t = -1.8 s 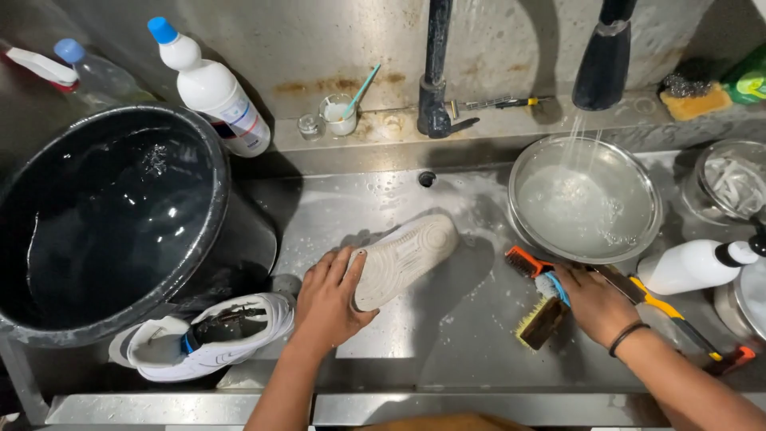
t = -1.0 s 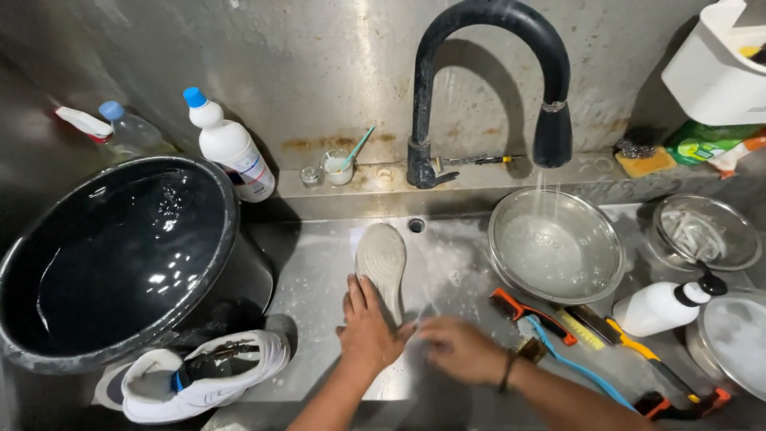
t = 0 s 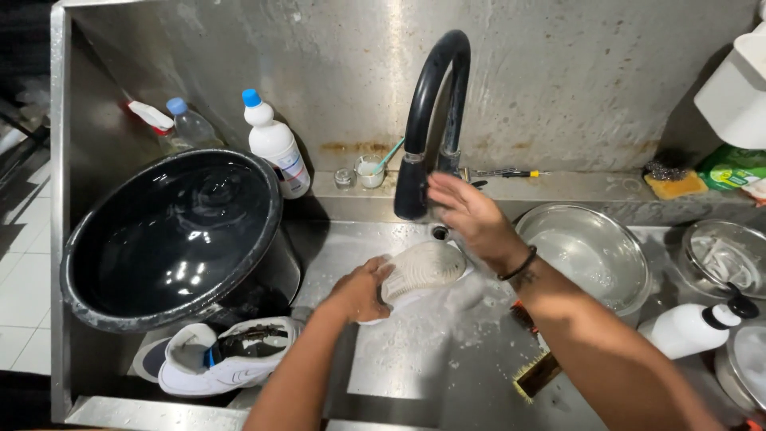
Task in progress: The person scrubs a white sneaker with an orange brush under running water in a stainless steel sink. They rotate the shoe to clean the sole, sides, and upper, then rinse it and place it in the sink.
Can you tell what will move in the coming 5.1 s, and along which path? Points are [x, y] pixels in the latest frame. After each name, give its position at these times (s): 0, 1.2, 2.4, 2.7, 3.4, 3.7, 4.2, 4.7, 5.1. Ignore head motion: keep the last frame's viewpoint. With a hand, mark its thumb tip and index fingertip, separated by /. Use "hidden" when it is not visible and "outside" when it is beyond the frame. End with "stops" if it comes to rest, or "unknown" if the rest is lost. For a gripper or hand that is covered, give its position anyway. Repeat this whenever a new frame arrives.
white sneaker with beige sole: [407, 275] [392, 309] [357, 314] stops
black gooseneck faucet spout: [418, 129] [413, 154] stops
orange scrub brush with black grip: [525, 317] [525, 317] [430, 284] [402, 261] [430, 273] [434, 279] [414, 263] [426, 278] [411, 262]
left hand: [386, 312]/[391, 267] [385, 345]/[378, 299] [404, 326]/[377, 277] stops
right hand: [443, 220]/[436, 175] [572, 343]/[570, 337] [438, 293]/[433, 286] [412, 276]/[406, 271] [443, 288]/[429, 285] [440, 292]/[428, 292] [414, 276]/[408, 279] [432, 295]/[424, 301] [416, 281]/[411, 286]

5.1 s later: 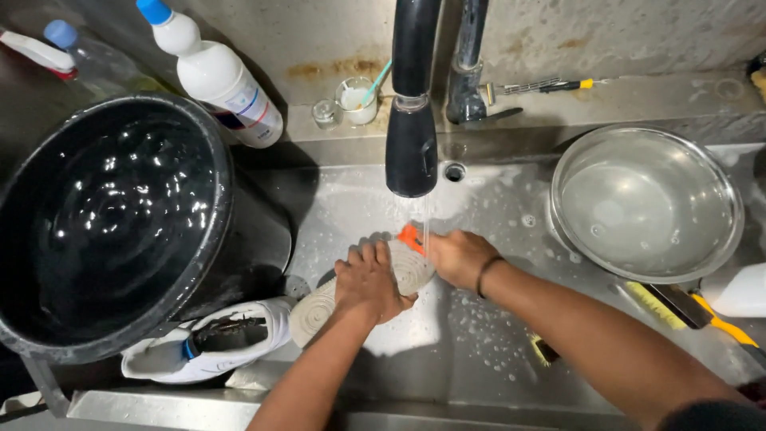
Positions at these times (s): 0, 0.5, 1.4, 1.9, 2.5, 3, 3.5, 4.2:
orange scrub brush with black grip: [419, 243] [434, 254] [437, 257] [440, 256] [416, 244] [427, 257] [446, 284] [434, 268]
right hand: [428, 253]/[421, 254] [445, 259]/[429, 253] [443, 262]/[429, 266] [448, 260]/[439, 260] [424, 245]/[424, 257] [432, 262]/[424, 269] [455, 289]/[449, 294] [443, 273]/[436, 277]

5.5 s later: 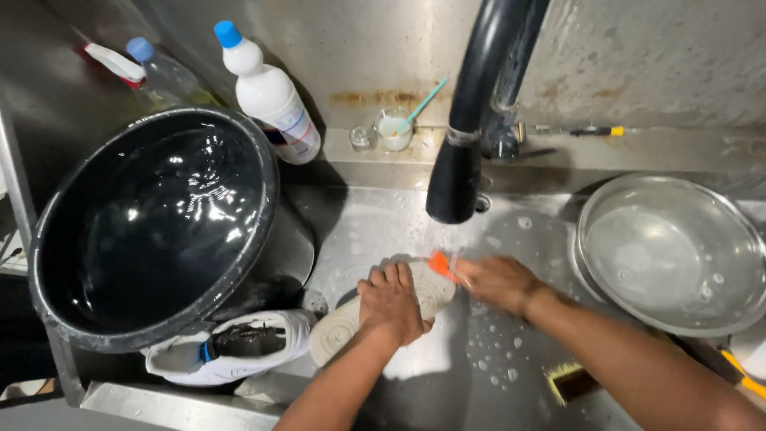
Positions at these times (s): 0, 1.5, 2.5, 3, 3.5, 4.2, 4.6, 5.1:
white sneaker with beige sole: [381, 310] [380, 311] [382, 310] [385, 313] [375, 317] [400, 313] [391, 293] [399, 297]
orange scrub brush with black grip: [449, 269] [460, 283] [445, 255] [463, 306] [424, 262] [460, 301] [421, 248] [440, 285]
left hand: [428, 323]/[399, 266] [430, 324]/[401, 267] [434, 322]/[398, 265] [436, 326]/[400, 270] [432, 328]/[398, 267] [414, 339]/[381, 289] [405, 330]/[379, 287] [411, 327]/[381, 289]
right hand: [459, 279]/[459, 284] [468, 286]/[458, 294] [454, 256]/[441, 249] [476, 318]/[472, 324] [432, 272]/[428, 269] [466, 300]/[456, 289] [433, 270]/[424, 265] [447, 299]/[433, 281]

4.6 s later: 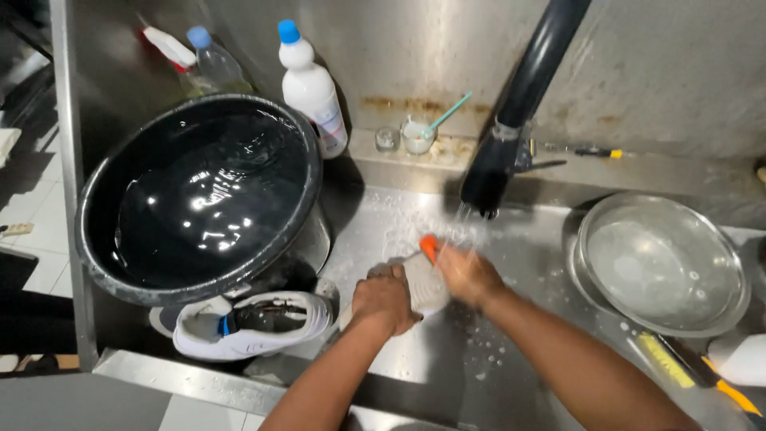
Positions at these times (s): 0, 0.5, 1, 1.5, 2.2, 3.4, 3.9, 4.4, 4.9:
white sneaker with beige sole: [407, 291] [416, 294] [419, 299] [422, 305] [429, 302] [436, 310] [428, 309] [433, 312] [427, 306]
orange scrub brush with black grip: [436, 253] [453, 286] [440, 250] [445, 300] [439, 258] [456, 258] [444, 270] [434, 295] [427, 271]
left hand: [419, 325]/[396, 285] [425, 322]/[398, 286] [427, 329]/[404, 289] [422, 329]/[404, 292] [433, 307]/[417, 292] [441, 341]/[405, 315] [443, 340]/[402, 315] [444, 337]/[404, 315] [429, 333]/[400, 308]
right hand: [447, 273]/[436, 270] [459, 299]/[446, 282] [453, 280]/[444, 267] [441, 270]/[438, 257] [449, 276]/[444, 269] [443, 261]/[461, 281] [438, 277]/[460, 296] [433, 288]/[452, 305] [432, 282]/[429, 274]

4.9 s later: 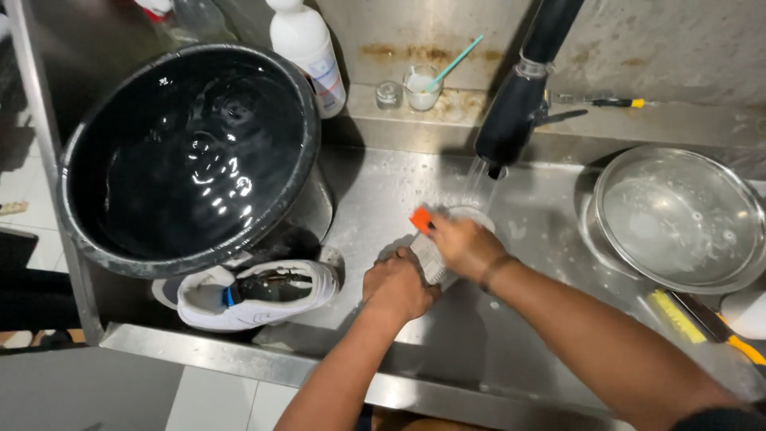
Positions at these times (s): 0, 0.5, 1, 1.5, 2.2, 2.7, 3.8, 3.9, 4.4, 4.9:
orange scrub brush with black grip: [430, 225] [434, 229] [429, 217] [461, 241] [462, 234] [446, 200] [450, 235] [463, 250] [458, 221] [496, 216]
left hand: [434, 287]/[403, 264] [433, 282]/[402, 258] [442, 292]/[414, 253] [452, 291]/[419, 250] [446, 283]/[416, 246] [444, 277]/[415, 245] [445, 283]/[413, 253] [445, 283]/[412, 250] [446, 287]/[410, 246] [449, 287]/[412, 248]
right hand: [435, 236]/[432, 228] [441, 240]/[439, 234] [423, 220]/[428, 217] [472, 254]/[461, 232] [464, 234]/[451, 224] [449, 215]/[447, 214] [458, 244]/[448, 229] [471, 250]/[462, 245] [469, 237]/[462, 228] [492, 242]/[485, 244]

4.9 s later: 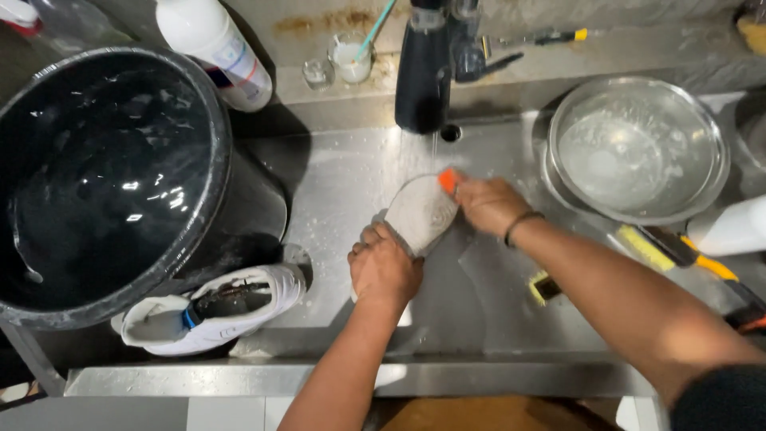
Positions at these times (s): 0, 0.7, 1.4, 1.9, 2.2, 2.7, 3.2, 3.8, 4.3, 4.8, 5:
white sneaker with beige sole: [407, 233] [409, 239] [412, 237] [415, 245] [414, 245] [414, 245] [414, 245] [379, 256] [376, 246] [386, 240] [385, 237]
orange scrub brush with black grip: [455, 184] [442, 215] [473, 231] [473, 237] [472, 236] [472, 235] [472, 231] [390, 227] [415, 200] [442, 188] [410, 244]
left hand: [420, 265]/[377, 233] [423, 265]/[377, 232] [412, 275]/[412, 211] [416, 283]/[417, 229] [418, 284]/[415, 226] [417, 284]/[413, 229] [417, 282]/[407, 227] [396, 283]/[345, 250] [390, 273]/[345, 246] [400, 274]/[349, 246] [399, 271]/[348, 243]
right hand: [454, 212]/[450, 215] [450, 225]/[443, 224] [485, 240]/[471, 221] [487, 248]/[474, 227] [488, 247]/[473, 226] [486, 246]/[474, 226] [484, 241]/[473, 222] [396, 218]/[412, 218] [414, 207]/[432, 212] [426, 195]/[435, 202] [412, 230]/[425, 238]

